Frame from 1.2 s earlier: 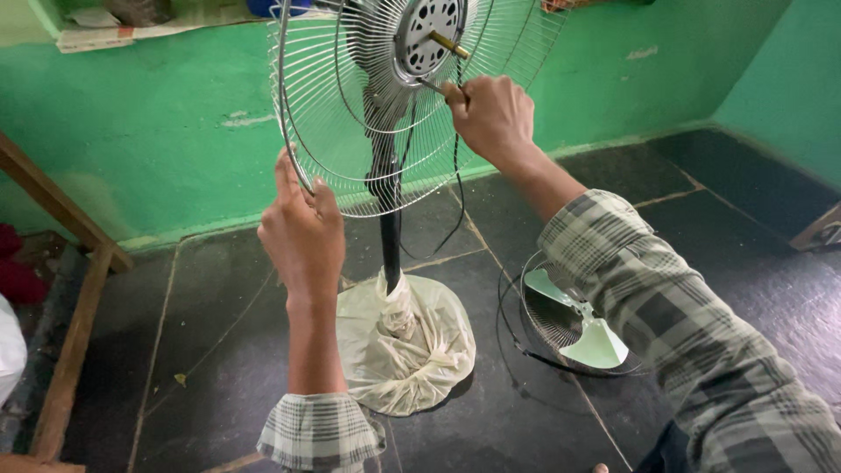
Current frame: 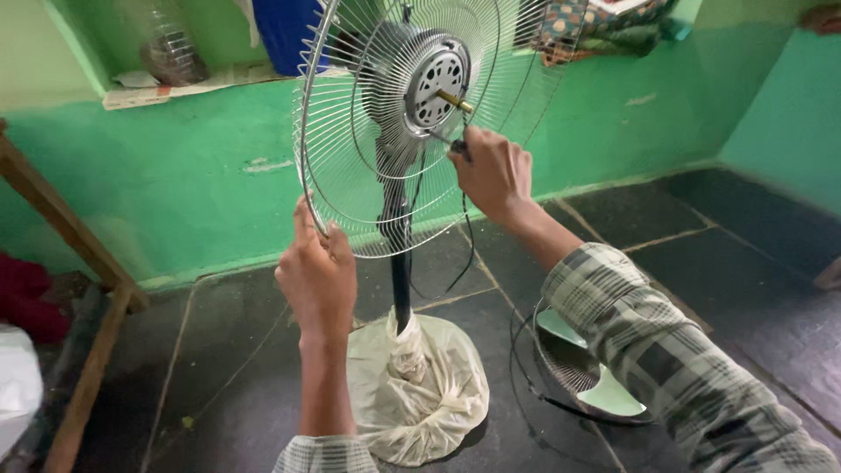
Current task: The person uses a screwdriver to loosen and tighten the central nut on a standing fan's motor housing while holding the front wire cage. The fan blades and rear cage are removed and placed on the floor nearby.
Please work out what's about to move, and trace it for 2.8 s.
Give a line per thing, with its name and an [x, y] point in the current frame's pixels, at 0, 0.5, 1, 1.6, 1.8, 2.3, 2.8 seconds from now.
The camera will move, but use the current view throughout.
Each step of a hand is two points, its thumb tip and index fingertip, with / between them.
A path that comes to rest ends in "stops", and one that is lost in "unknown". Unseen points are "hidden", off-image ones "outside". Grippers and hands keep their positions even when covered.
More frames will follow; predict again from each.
left hand: [329, 228]/[298, 198] [330, 228]/[299, 197] [327, 228]/[297, 196] [331, 237]/[301, 204] [332, 237]/[303, 201] [334, 239]/[313, 203] [335, 241]/[316, 203]
right hand: [450, 151]/[470, 154] [444, 154]/[468, 161] [447, 155]/[468, 159] [455, 146]/[475, 166] [447, 159]/[468, 155] [441, 162]/[463, 170] [439, 155]/[458, 156]

